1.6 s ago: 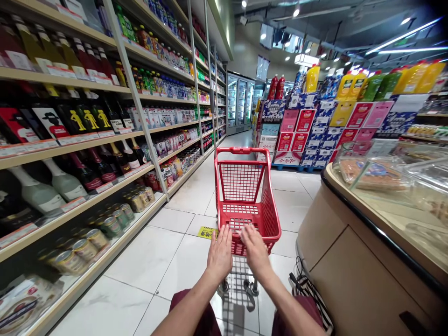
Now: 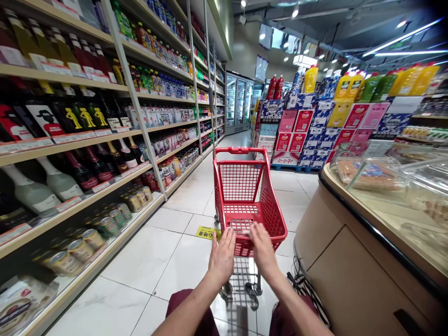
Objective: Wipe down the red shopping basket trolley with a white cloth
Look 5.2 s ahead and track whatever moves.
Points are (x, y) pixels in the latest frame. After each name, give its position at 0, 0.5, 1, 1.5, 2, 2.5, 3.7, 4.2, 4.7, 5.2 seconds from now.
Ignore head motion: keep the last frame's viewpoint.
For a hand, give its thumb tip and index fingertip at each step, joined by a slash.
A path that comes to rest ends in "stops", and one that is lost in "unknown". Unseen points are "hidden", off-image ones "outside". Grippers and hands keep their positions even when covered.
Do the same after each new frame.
red shopping trolley: (246, 206) (246, 207) (246, 207) (248, 207) (246, 207) (236, 210) (229, 214) (233, 215) stops
white cloth: (253, 228) (275, 232) (262, 232) (264, 237) (281, 235) (263, 246) (254, 220) (262, 218) stops
left hand: (229, 254)/(236, 233) (229, 254)/(235, 232) (229, 250)/(235, 233) (237, 241)/(235, 240) (262, 254)/(265, 243) (232, 234)/(235, 219) (228, 233)/(230, 213) (224, 229)/(225, 212) (219, 228)/(221, 209) (201, 222)/(203, 203)
right hand: (259, 241)/(251, 225) (271, 240)/(267, 225) (258, 242)/(252, 227) (270, 244)/(263, 229) (288, 244)/(277, 228) (271, 258)/(262, 236) (267, 234)/(259, 217) (268, 233)/(260, 216) (266, 227)/(258, 212) (258, 226)/(253, 210)

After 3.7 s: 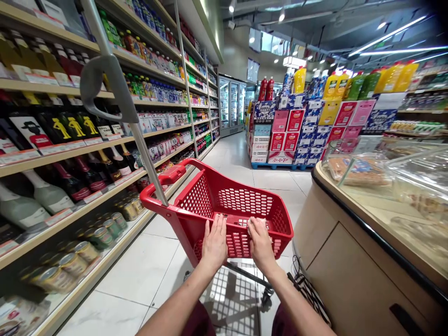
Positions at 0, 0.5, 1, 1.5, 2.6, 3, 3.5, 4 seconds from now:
white cloth: (250, 224) (258, 221) (255, 217) (255, 221) (223, 216) (242, 219) (268, 223) (284, 228)
left hand: (224, 238)/(225, 218) (220, 235)/(220, 217) (214, 234)/(216, 215) (195, 229)/(197, 209) (197, 230)/(202, 211) (211, 235)/(212, 214) (219, 237)/(217, 216) (228, 239)/(228, 218)
right hand: (263, 238)/(254, 220) (264, 236)/(256, 219) (262, 230)/(254, 215) (254, 230)/(248, 214) (233, 231)/(224, 214) (251, 233)/(243, 217) (277, 237)/(270, 220) (286, 237)/(281, 221)

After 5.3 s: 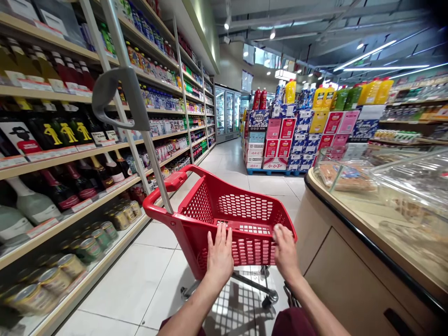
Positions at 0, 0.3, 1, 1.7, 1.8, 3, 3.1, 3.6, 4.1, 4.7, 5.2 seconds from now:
red shopping trolley: (226, 227) (227, 227) (225, 229) (223, 236) (223, 236) (228, 244) (230, 245) (229, 245) (228, 258) (230, 266) (230, 266)
white cloth: (277, 230) (284, 233) (269, 232) (255, 241) (262, 248) (283, 245) (280, 250) (250, 274) (190, 242) (183, 265) (172, 279)
left hand: (229, 252)/(230, 229) (230, 254)/(231, 230) (228, 252)/(232, 231) (223, 266)/(229, 237) (223, 267)/(229, 239) (228, 275)/(236, 245) (230, 277)/(237, 246) (258, 290)/(261, 282) (175, 267)/(176, 246) (184, 275)/(185, 267) (173, 298)/(180, 286)
right hand: (279, 244)/(272, 227) (285, 243)/(280, 225) (275, 245)/(265, 229) (266, 256)/(254, 240) (274, 253)/(263, 239) (292, 258)/(286, 243) (286, 263)/(278, 248) (256, 303)/(250, 280) (198, 260)/(185, 252) (194, 270)/(183, 252) (180, 287)/(164, 279)

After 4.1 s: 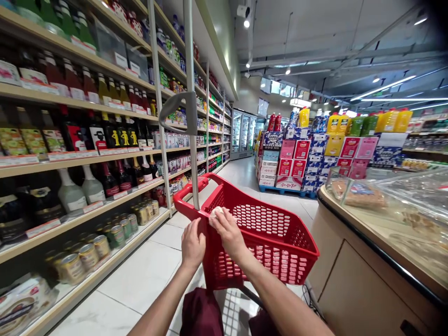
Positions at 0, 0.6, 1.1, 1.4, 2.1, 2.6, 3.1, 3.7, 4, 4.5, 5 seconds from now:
white cloth: (216, 217) (210, 232) (202, 239) (203, 237) (251, 247) (277, 252) (310, 255) (300, 244) (284, 246) (264, 245) (240, 235)
left hand: (202, 236)/(204, 220) (210, 239)/(210, 236) (201, 256)/(206, 249) (185, 247)/(190, 236) (228, 255)/(236, 234) (258, 265)/(265, 245) (269, 266)/(275, 249) (262, 265)/(267, 244) (254, 264)/(258, 242) (243, 263)/(246, 240) (227, 256)/(232, 234)
right hand: (221, 232)/(212, 223) (219, 237)/(212, 221) (207, 246)/(197, 236) (203, 247)/(195, 242) (257, 260)/(245, 251) (285, 271)/(274, 257) (316, 279)/(304, 261) (310, 275)/(298, 256) (294, 272)/(281, 255) (271, 263)/(258, 250) (248, 255)/(236, 244)

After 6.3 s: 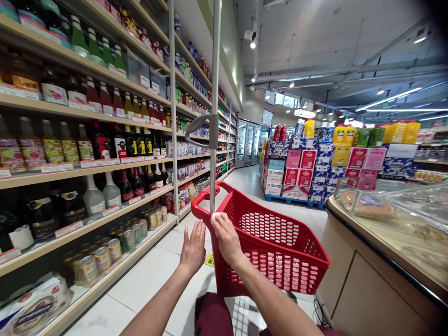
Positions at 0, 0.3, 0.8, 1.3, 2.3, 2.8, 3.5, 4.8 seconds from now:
white cloth: (216, 218) (248, 226) (286, 238) (302, 243) (304, 242) (317, 251) (281, 238) (251, 231)
left hand: (201, 247)/(205, 226) (214, 243)/(220, 222) (237, 245)/(240, 227) (241, 248)/(245, 229) (241, 251)/(246, 231) (242, 252)/(246, 231) (241, 253)/(246, 233) (221, 242)/(226, 223)
right hand: (218, 233)/(210, 224) (249, 236)/(240, 222) (285, 247)/(274, 234) (307, 256)/(296, 242) (311, 259)/(299, 242) (314, 260)/(304, 242) (293, 255)/(281, 238) (260, 248)/(250, 232)

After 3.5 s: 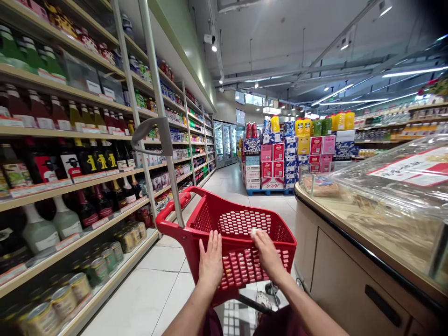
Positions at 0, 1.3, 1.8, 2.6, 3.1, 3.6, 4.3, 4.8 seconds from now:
white cloth: (255, 233) (226, 233) (198, 226) (245, 235) (267, 235) (284, 235) (264, 235) (291, 237)
left hand: (217, 257)/(221, 236) (195, 251)/(199, 230) (181, 247)/(191, 228) (215, 254)/(222, 236) (229, 257)/(235, 239) (236, 260)/(242, 241) (235, 258)/(240, 240) (231, 256)/(236, 238)
right hand: (266, 248)/(255, 234) (236, 248)/(225, 234) (207, 239)/(197, 230) (257, 247)/(245, 236) (281, 250)/(269, 237) (287, 250)/(276, 236) (279, 250)/(268, 236) (286, 247)/(277, 234)

